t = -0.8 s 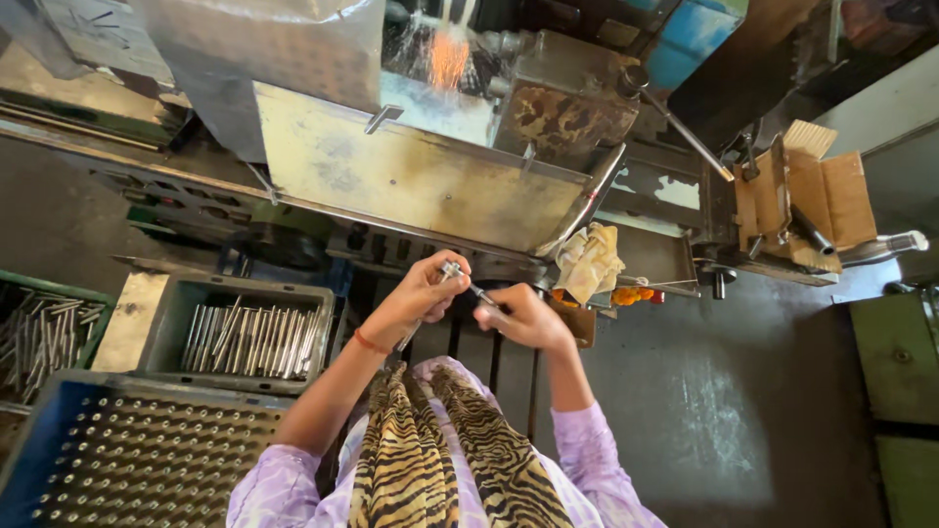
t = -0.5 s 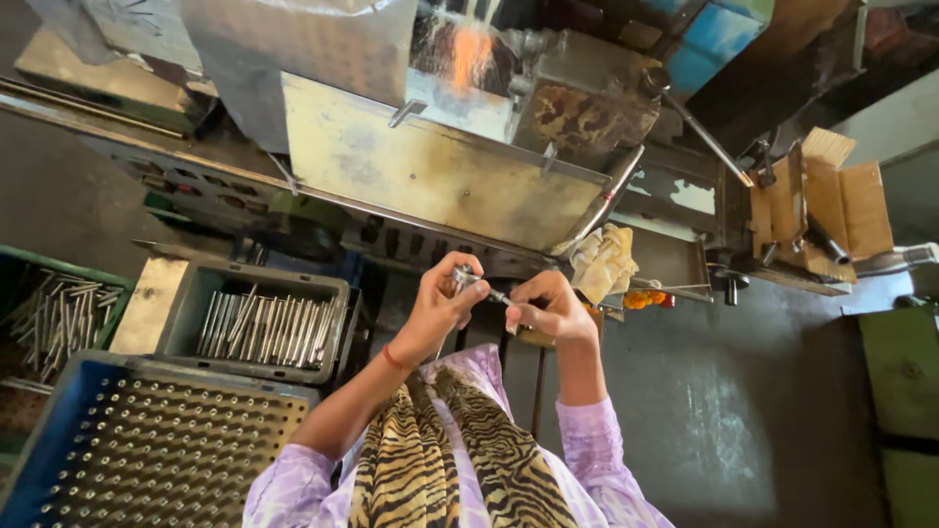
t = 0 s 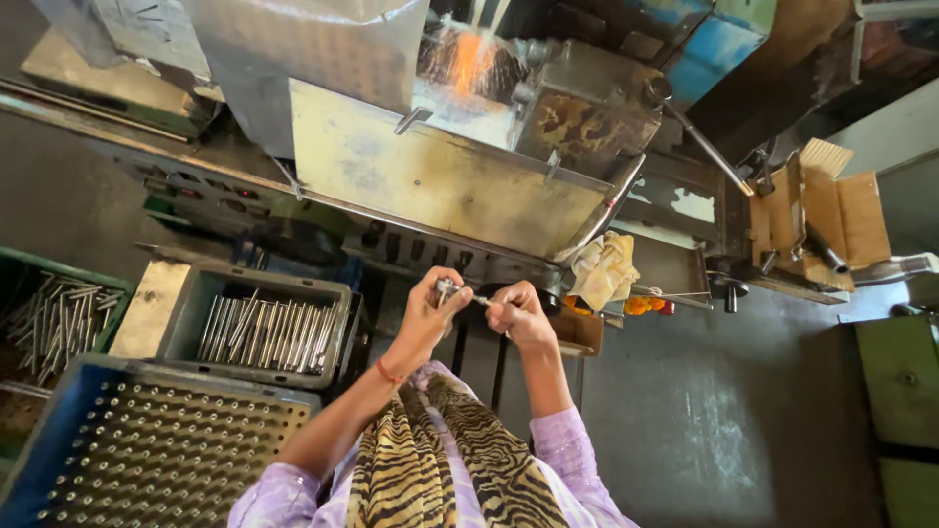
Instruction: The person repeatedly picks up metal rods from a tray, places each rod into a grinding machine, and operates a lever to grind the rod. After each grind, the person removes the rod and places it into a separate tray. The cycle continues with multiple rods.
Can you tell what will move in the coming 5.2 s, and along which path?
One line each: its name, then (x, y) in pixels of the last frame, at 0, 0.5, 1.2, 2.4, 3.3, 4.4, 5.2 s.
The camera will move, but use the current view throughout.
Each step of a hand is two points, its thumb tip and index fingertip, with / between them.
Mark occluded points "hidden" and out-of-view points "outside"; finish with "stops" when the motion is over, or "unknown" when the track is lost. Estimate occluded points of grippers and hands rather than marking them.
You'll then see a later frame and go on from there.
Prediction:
steel rod: (475, 298) (337, 363) (404, 244) (479, 99) (476, 80) (475, 59) (469, 47)
small metal driving clamp: (445, 287) (322, 313) (416, 193) hidden hidden (447, 43) (439, 36)
left hand: (468, 292)/(460, 289) (321, 308)/(319, 336) (418, 191)/(415, 195) (473, 46)/(465, 41) (470, 34)/(460, 28) (481, 38)/(458, 32) (468, 28)/(443, 26)
right hand: (494, 308)/(498, 320) (449, 332)/(461, 338) (562, 206)/(567, 220) (741, 167)/(735, 195) (737, 173)/(731, 197) (745, 166)/(736, 191) (734, 176)/(729, 200)

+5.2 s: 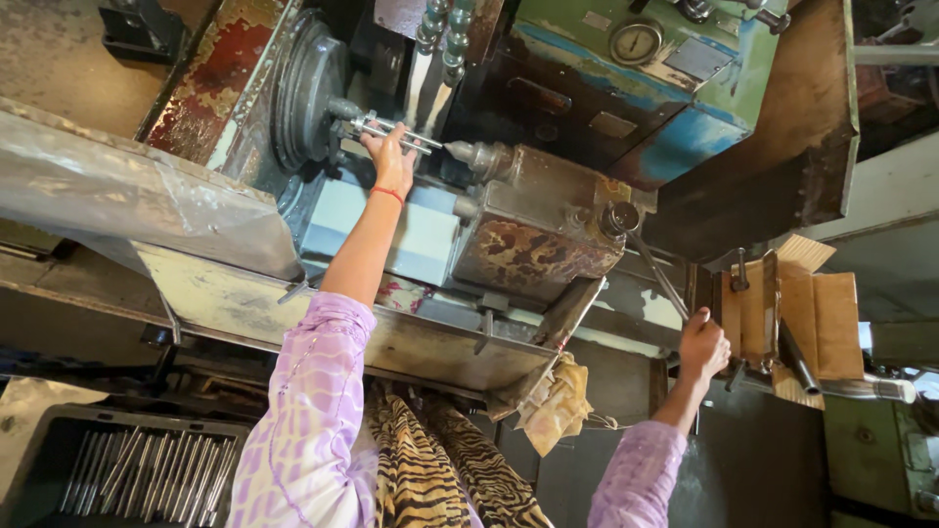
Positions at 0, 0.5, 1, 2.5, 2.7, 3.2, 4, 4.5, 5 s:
steel rod: (399, 142) (398, 140) (400, 205) (218, 458) (220, 468) (203, 499) (214, 496) (245, 457) (276, 490)
small metal driving clamp: hidden hidden (372, 139) (260, 450) (254, 457) (260, 467) (281, 470) (305, 497) (310, 502)
left hand: (402, 116)/(374, 107) (403, 114)/(371, 102) (398, 150)/(393, 159) (200, 467)/(197, 452) (163, 433)/(160, 442) (119, 505)/(132, 485) (112, 491)/(124, 486) (171, 443)/(173, 464) (283, 487)/(290, 473)
right hand: (706, 300)/(699, 320) (695, 324)/(716, 323) (566, 426)/(556, 424) (232, 452)/(250, 467) (235, 464)/(244, 464) (240, 466)/(266, 471) (271, 470)/(282, 466) (292, 499)/(302, 489) (297, 499)/(315, 509)

